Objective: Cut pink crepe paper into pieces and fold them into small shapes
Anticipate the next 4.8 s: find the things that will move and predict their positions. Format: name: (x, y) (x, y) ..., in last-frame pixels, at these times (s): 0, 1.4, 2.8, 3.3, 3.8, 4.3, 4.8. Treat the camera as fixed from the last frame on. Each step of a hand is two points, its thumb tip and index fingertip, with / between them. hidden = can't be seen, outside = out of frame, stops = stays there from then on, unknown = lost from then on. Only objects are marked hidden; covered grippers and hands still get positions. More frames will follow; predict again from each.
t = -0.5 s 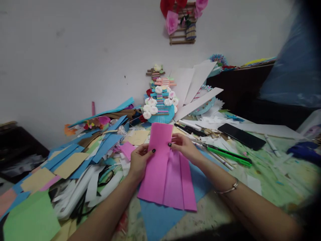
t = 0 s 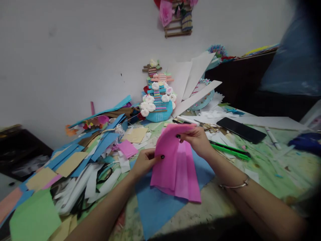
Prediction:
folded pink crepe paper: (167, 155) (161, 153) (163, 165) (162, 163) (159, 157) (159, 161) (157, 167)
pleated pink crepe paper sheet: (188, 174) (150, 168) (153, 148) stops
left hand: (164, 157)/(163, 157) (154, 149)/(156, 154) (163, 155)/(159, 164) (161, 153)/(157, 162) (156, 148)/(157, 154) (159, 151)/(159, 148) (161, 157)/(163, 147)
right hand: (177, 136)/(175, 135) (175, 136)/(172, 131) (183, 128)/(178, 118) (179, 130)/(179, 115) (163, 151)/(162, 151) (165, 154)/(166, 155) (164, 158)/(164, 158)

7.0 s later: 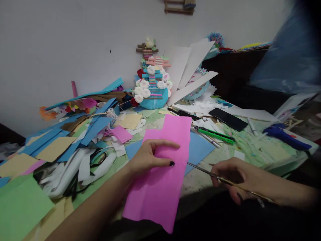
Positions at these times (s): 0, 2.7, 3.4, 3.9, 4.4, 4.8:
folded pink crepe paper: (165, 171) (173, 169) (173, 167) (177, 167) (178, 171) (180, 173)
gold-handled scissors: (225, 181) hidden hidden (218, 186) (204, 180) (204, 176)
left hand: (175, 163)/(178, 147) (178, 172)/(167, 166) (179, 167)/(168, 161) (178, 157)/(172, 143) (180, 156)/(174, 142) (182, 159)/(176, 146)

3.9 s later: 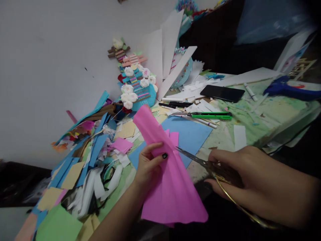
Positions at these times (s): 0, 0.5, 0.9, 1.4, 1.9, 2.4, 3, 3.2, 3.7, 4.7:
folded pink crepe paper: (168, 166) (172, 169) (175, 169) (175, 169) (178, 170) (178, 169) (181, 169) (181, 169) (182, 169) (184, 172)
gold-handled scissors: (215, 172) (200, 169) (199, 166) (199, 163) (199, 166) (201, 168) (201, 165) stops
left hand: (167, 157)/(159, 144) (170, 154)/(163, 141) (174, 156)/(168, 143) (175, 156)/(167, 143) (178, 158)/(172, 145) (178, 159)/(165, 139) (182, 161)/(171, 141) (181, 160)/(171, 141) (181, 161)/(172, 143) (188, 165)/(183, 148)
right hand: (210, 181)/(221, 186) (188, 178)/(198, 172) (185, 176)/(198, 171) (184, 171)/(200, 170) (186, 180)/(199, 170) (187, 179)/(200, 173) (186, 176)/(200, 171) (186, 177)/(202, 171) (187, 178)/(202, 172) (188, 174)/(199, 168)

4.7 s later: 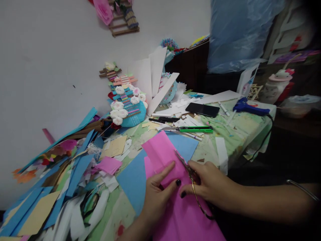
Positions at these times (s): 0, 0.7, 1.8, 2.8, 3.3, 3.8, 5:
gold-handled scissors: (192, 178) (194, 178) (193, 173) (194, 173) stops
left hand: (180, 180)/(174, 163) (179, 181)/(172, 162) (185, 184)/(179, 166) (185, 187)/(181, 171) (190, 191)/(190, 176) (190, 192)/(191, 178) (187, 188)/(185, 174)
right hand: (180, 190)/(190, 181) (179, 188)/(191, 183) (180, 184)/(193, 178) (179, 181)/(194, 177) (178, 179)/(194, 174) (181, 179)/(195, 174) (181, 178)/(195, 176)

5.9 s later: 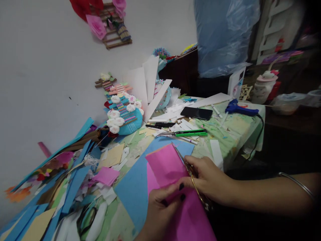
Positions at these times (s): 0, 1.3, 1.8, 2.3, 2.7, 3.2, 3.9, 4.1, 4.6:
folded pink crepe paper: (178, 193) (161, 197) (169, 196) (169, 197) (166, 197) (161, 196) (163, 196) stops
gold-handled scissors: (191, 174) (192, 172) (191, 182) (192, 185) (190, 185) (199, 174) (201, 191) stops
left hand: (184, 197)/(188, 188) (161, 186)/(151, 168) (170, 192)/(161, 172) (169, 192)/(160, 173) (172, 190)/(163, 172) (167, 186)/(158, 167) (168, 191)/(159, 170) (169, 192)/(162, 171) (170, 194)/(162, 173)
right hand: (176, 181)/(190, 177) (176, 179)/(179, 178) (179, 194)/(183, 193) (187, 197)/(184, 194) (186, 195)/(187, 195) (188, 189)/(192, 187) (194, 213)/(204, 205) (195, 214)/(202, 206) (194, 216)/(205, 204)

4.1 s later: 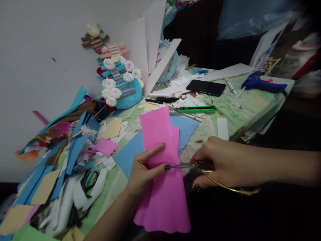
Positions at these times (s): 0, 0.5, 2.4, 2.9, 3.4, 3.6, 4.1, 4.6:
gold-handled scissors: (202, 168) (203, 168) hidden hidden hidden (209, 174) stops
left hand: (168, 166)/(162, 145) (169, 167)/(162, 147) (163, 165)/(151, 146) (164, 164)/(151, 146) (167, 164)/(153, 144) (169, 166)/(158, 146) stops

